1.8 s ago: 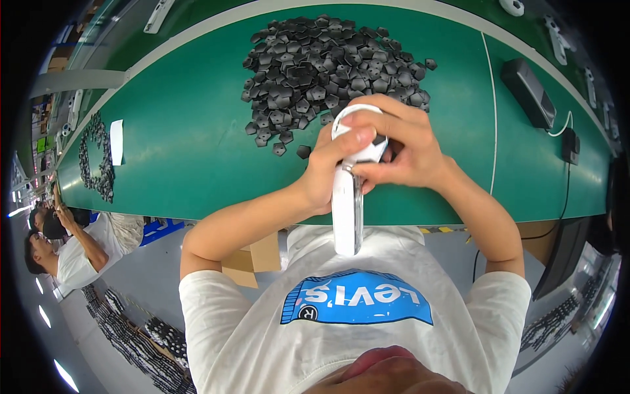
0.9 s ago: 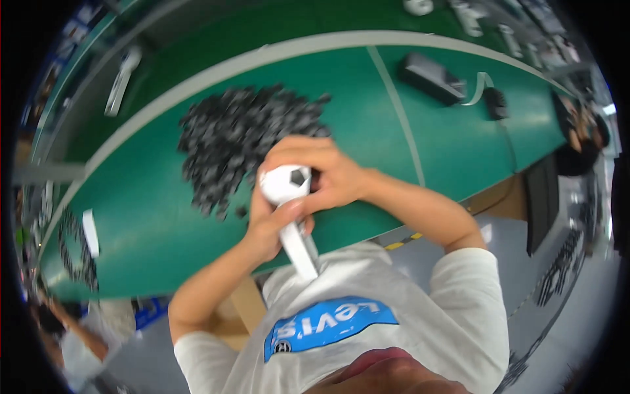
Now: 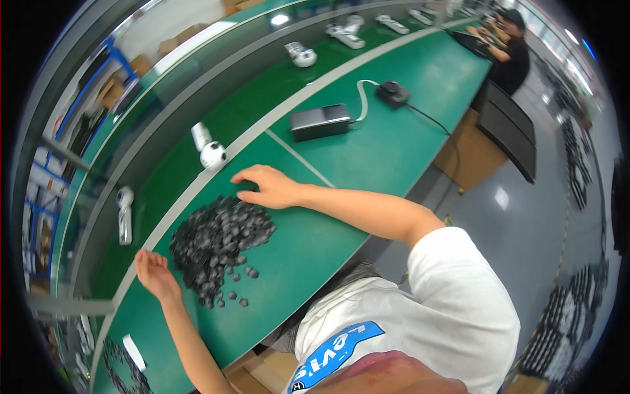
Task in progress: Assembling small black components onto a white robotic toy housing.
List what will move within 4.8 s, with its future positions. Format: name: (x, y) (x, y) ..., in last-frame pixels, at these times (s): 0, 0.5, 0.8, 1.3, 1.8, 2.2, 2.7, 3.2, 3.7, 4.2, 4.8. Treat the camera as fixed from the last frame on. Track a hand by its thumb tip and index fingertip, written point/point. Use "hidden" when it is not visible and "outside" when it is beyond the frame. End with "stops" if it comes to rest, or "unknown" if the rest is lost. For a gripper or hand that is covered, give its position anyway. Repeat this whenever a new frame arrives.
white soccer-ball handheld fan: (125, 214) (125, 214) (127, 205) (89, 223) (181, 267) (202, 272) (200, 283) (195, 282) (216, 271) (227, 252) (271, 249)
black pentagon piece: hidden hidden hidden hidden hidden (243, 234) (252, 263) (263, 271) hidden hidden hidden
left hand: (143, 254)/(144, 248) (143, 224)/(121, 232) (146, 217)/(132, 224) (93, 235)/(90, 243) (201, 312)/(175, 254) (247, 286)/(212, 260) (239, 280)/(202, 262) (227, 270)/(191, 255) (243, 271)/(202, 258) (246, 267)/(217, 255) (266, 264)/(228, 257)
right hand: (243, 197)/(234, 179) (240, 219)/(244, 213) (241, 211)/(247, 211) (243, 186)/(243, 183) (243, 206)/(242, 202) (250, 230)/(247, 224) (259, 264)/(254, 257) (266, 272)/(267, 267) (258, 277)/(271, 268) (259, 279)/(269, 264) (270, 272)/(266, 264)

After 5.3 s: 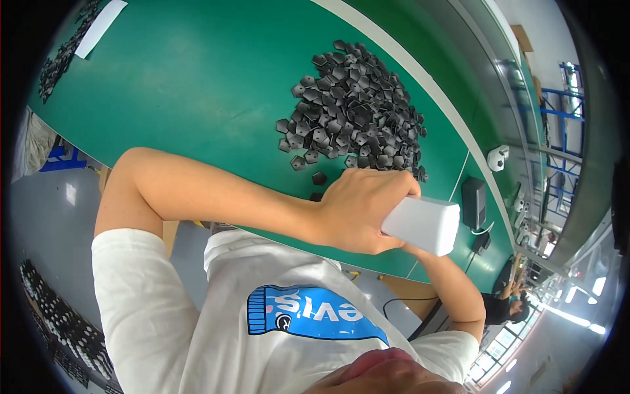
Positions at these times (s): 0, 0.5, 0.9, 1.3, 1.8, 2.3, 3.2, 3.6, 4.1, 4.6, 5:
white soccer-ball handheld fan: (418, 224) (414, 228) (375, 148) (353, 143) (365, 161) (357, 142) (359, 144) (393, 174) (364, 161) (371, 171) (364, 174)
black pentagon piece: hidden hidden hidden hidden hidden hidden (378, 200) (354, 206) (349, 208) hidden hidden
left hand: (405, 236)/(411, 193) (403, 244)/(411, 200) (390, 192)/(386, 159) (376, 164)/(373, 130) (387, 184)/(384, 148) (386, 145)/(374, 124) (386, 145)/(376, 121) (381, 177)/(407, 135) (396, 173)/(385, 131) (388, 175)/(403, 135) (375, 177)/(385, 157)
right hand: (380, 226)/(380, 197) (384, 239)/(382, 210) (349, 209)/(352, 186) (423, 186)/(432, 175) (415, 160)/(419, 158) (421, 174)/(423, 180) (379, 204)/(389, 201) (355, 212)/(367, 211) (348, 216)/(363, 212) (343, 215)/(368, 193) (339, 217)/(369, 173)

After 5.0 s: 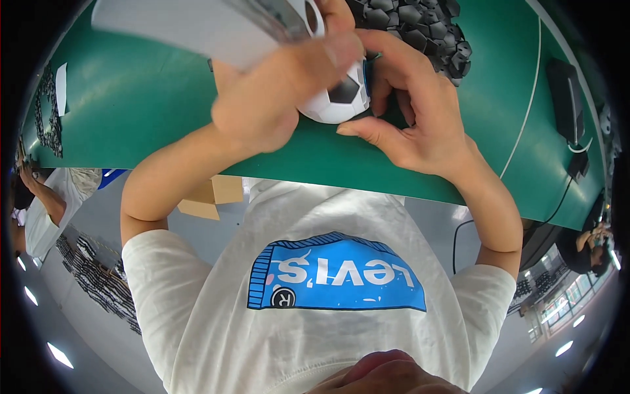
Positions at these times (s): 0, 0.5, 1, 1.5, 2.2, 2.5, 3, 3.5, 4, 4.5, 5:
white soccer-ball handheld fan: (285, 44) (286, 31) (270, 15) (279, 17) (285, 29) (294, 16) (277, 31) (279, 45) (281, 73) (282, 73) (283, 67)
black pentagon piece: hidden hidden hidden hidden hidden hidden hidden (355, 103) (336, 134) (344, 128) (341, 124)
left hand: (306, 40)/outside (291, 12)/(303, 11) outside outside outside (280, 110)/outside (247, 74)/outside outside unknown
right hand: (341, 128)/(356, 45) (332, 111)/(338, 32) (405, 58)/(404, 33) (427, 48)/(444, 62) (411, 53)/(419, 34) (414, 57)/(415, 43) (401, 67)/(417, 61) (364, 107)/(375, 97) (346, 131)/(351, 122) (351, 127)/(360, 119) (349, 126)/(353, 116)

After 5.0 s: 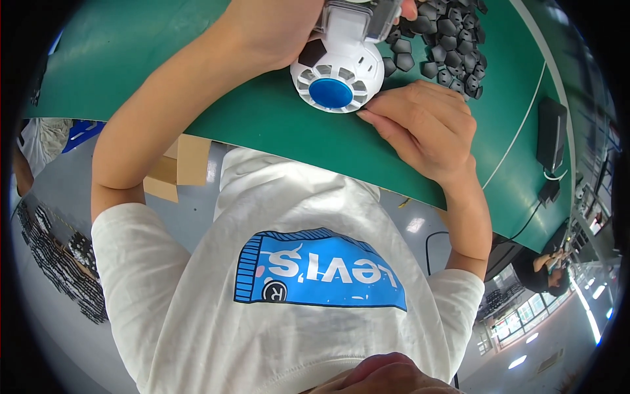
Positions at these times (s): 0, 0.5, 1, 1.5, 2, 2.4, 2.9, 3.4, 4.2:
white soccer-ball handheld fan: (346, 34) (346, 17) (325, 2) outside outside outside outside outside (323, 21)
black pentagon piece: (361, 110) (310, 114) (307, 115) (374, 71) (393, 42) hidden hidden hidden hidden
right hand: (365, 115)/(377, 105) (370, 98)/(375, 92) (316, 132)/(319, 110) (374, 100)/(370, 77) (393, 63)/(394, 28) (351, 76)/(403, 2) (314, 47)/outside (337, 30)/outside (336, 42)/outside

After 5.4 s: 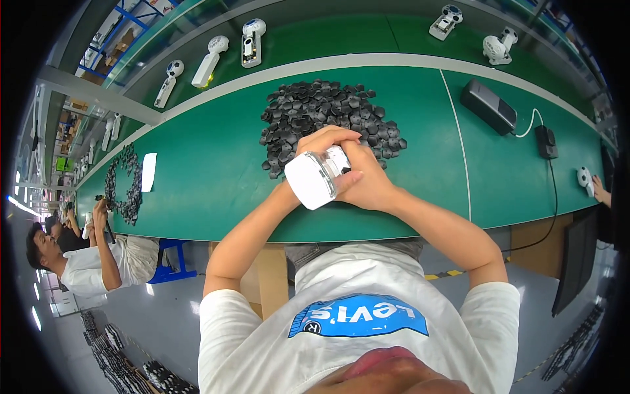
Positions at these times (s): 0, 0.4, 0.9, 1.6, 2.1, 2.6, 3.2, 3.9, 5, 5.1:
white soccer-ball handheld fan: (320, 174) (311, 183) (306, 153) (316, 153) (447, 82) (401, 89) (390, 79) (412, 73) (321, 157) (331, 170)
white soccer-ball handheld fan: (252, 42) (252, 42) (252, 42) (252, 42) (319, 21) (324, 24) (228, 112) (259, 115) stops
left hand: (361, 179)/(357, 139) (357, 179)/(352, 140) (362, 168)/(354, 118) (367, 178)/(355, 143) (321, 45)/(302, 27) (340, 28)/(314, 22) (231, 133)/(213, 107) (396, 257)/(424, 242) (374, 162)/(360, 116) (384, 170)/(368, 122)
right hand: (323, 187)/(329, 150) (323, 193)/(328, 157) (325, 178)/(329, 142) (337, 197)/(330, 161) (407, 117)/(416, 91) (409, 112)/(419, 88) (404, 108)/(417, 89) (429, 94)/(419, 86) (386, 161)/(378, 109) (387, 162)/(382, 109)

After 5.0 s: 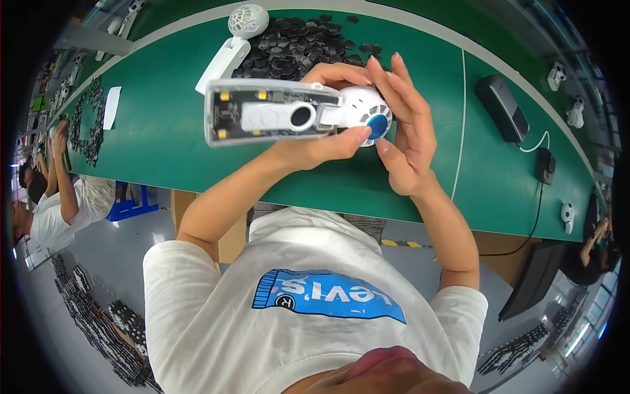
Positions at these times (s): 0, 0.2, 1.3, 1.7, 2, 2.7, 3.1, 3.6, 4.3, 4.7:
white soccer-ball handheld fan: (300, 114) (310, 132) (294, 133) (301, 169) (298, 148) (306, 172) (290, 146) (264, 108) (323, 82) (309, 79)
left hand: (364, 134)/(361, 75) (373, 145)/(370, 85) (368, 146)/(358, 77) (379, 161)/(375, 89) (386, 170)/(385, 91) (381, 182)/(388, 112) (373, 134)/(360, 82) (350, 121)/(339, 75) (377, 145)/(375, 83) (373, 140)/(366, 85)
right hand: (378, 136)/(388, 75) (380, 137)/(393, 76) (349, 142)/(365, 84) (338, 142)/(364, 103) (340, 140)/(368, 107) (343, 152)/(367, 121) (362, 147)/(365, 91) (400, 84)/(404, 69) (375, 105)/(372, 92) (366, 142)/(358, 102)

